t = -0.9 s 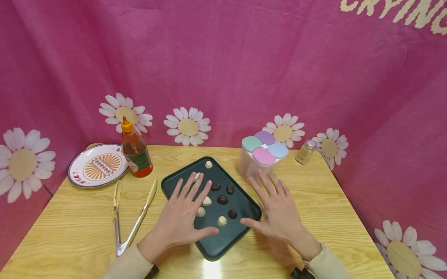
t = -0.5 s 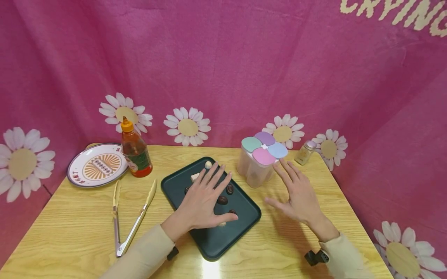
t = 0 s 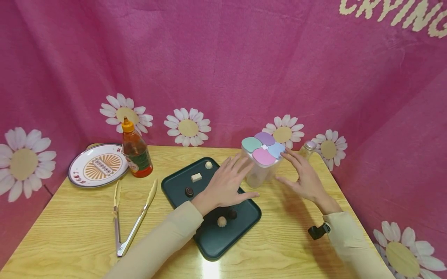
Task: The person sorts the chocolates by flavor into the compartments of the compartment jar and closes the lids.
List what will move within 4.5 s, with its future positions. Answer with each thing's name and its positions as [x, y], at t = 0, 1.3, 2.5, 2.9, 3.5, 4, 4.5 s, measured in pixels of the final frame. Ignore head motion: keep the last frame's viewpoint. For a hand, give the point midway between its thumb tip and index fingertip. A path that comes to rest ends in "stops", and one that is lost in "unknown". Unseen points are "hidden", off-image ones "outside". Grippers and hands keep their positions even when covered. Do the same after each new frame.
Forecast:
left hand: [258, 176] [265, 161] [247, 153] [253, 159] [258, 162] [258, 162] [260, 158]
right hand: [279, 165] [277, 153] [271, 165] [268, 163] [266, 162] [266, 161] [268, 158]

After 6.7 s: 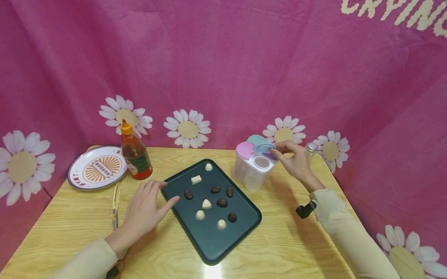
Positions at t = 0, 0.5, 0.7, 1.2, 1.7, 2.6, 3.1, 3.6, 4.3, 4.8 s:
metal tongs with cream tips: [116, 211] [116, 211] [116, 211] [130, 223] [132, 222] [138, 212] [153, 215] [160, 210] [161, 208] [176, 189]
oval dark chocolate: [189, 195] [189, 195] [189, 195] [189, 195] [189, 195] [189, 195] [189, 195] [189, 195] [191, 190] [212, 170]
left hand: [177, 187] [131, 212] [128, 220] [135, 224] [133, 222] [140, 210] [156, 210] [160, 210] [162, 206] [179, 187]

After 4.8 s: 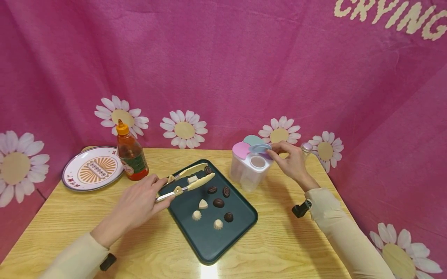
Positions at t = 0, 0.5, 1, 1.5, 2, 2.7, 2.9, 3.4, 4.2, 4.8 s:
metal tongs with cream tips: [172, 187] [198, 177] [220, 171] [227, 169] [220, 172] [193, 202] [193, 211] [196, 219] [200, 208] [215, 169]
oval dark chocolate: [208, 170] [235, 163] [255, 159] [260, 158] [248, 183] stops
round dark chocolate: [228, 217] [228, 217] [228, 217] [228, 217] [228, 217] [228, 217] [228, 217] [228, 217] [234, 204] [250, 162]
left hand: [176, 188] [201, 179] [220, 173] [228, 171] [219, 174] [196, 201] [197, 209] [199, 217] [203, 207] [215, 172]

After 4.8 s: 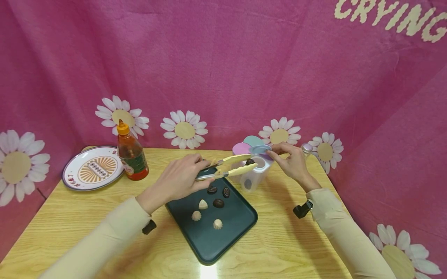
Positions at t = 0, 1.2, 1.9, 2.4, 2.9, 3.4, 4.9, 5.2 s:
metal tongs with cream tips: [215, 169] [203, 179] [186, 204] [189, 203] [199, 185] [219, 167] [181, 186] [180, 190]
oval dark chocolate: [219, 203] [219, 203] [219, 203] [222, 200] [237, 180] [255, 160] hidden hidden
left hand: [215, 172] [205, 179] [190, 202] [193, 202] [203, 185] [220, 169] [186, 185] [184, 191]

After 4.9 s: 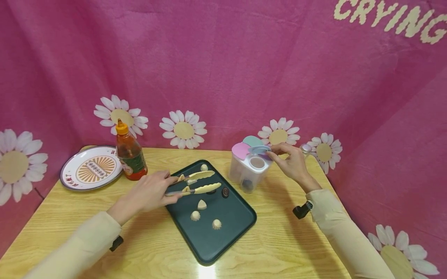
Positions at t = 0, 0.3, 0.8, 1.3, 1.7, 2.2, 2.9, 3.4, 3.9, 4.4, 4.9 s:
metal tongs with cream tips: [180, 186] [179, 191] [185, 189] [201, 176] [216, 167] [223, 164] [196, 179] [193, 194] [194, 195] [199, 189] [217, 172]
oval dark chocolate: [211, 191] [211, 191] [214, 185] [237, 171] [253, 162] [257, 158] hidden hidden hidden hidden hidden
oval dark chocolate: [225, 192] [225, 192] [225, 192] [225, 192] [225, 192] [225, 192] [225, 192] [225, 192] [226, 192] [234, 183] [254, 166]
left hand: [184, 185] [183, 191] [188, 189] [205, 177] [218, 169] [224, 165] [199, 179] [197, 194] [198, 195] [203, 189] [217, 174]

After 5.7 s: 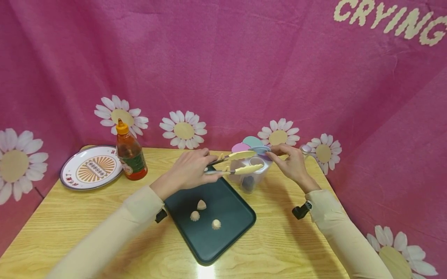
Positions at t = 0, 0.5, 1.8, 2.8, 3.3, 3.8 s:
metal tongs with cream tips: [222, 166] [185, 181] [113, 212] [110, 216] stops
left hand: [221, 167] [189, 181] [118, 212] [116, 211] [145, 187] [201, 176]

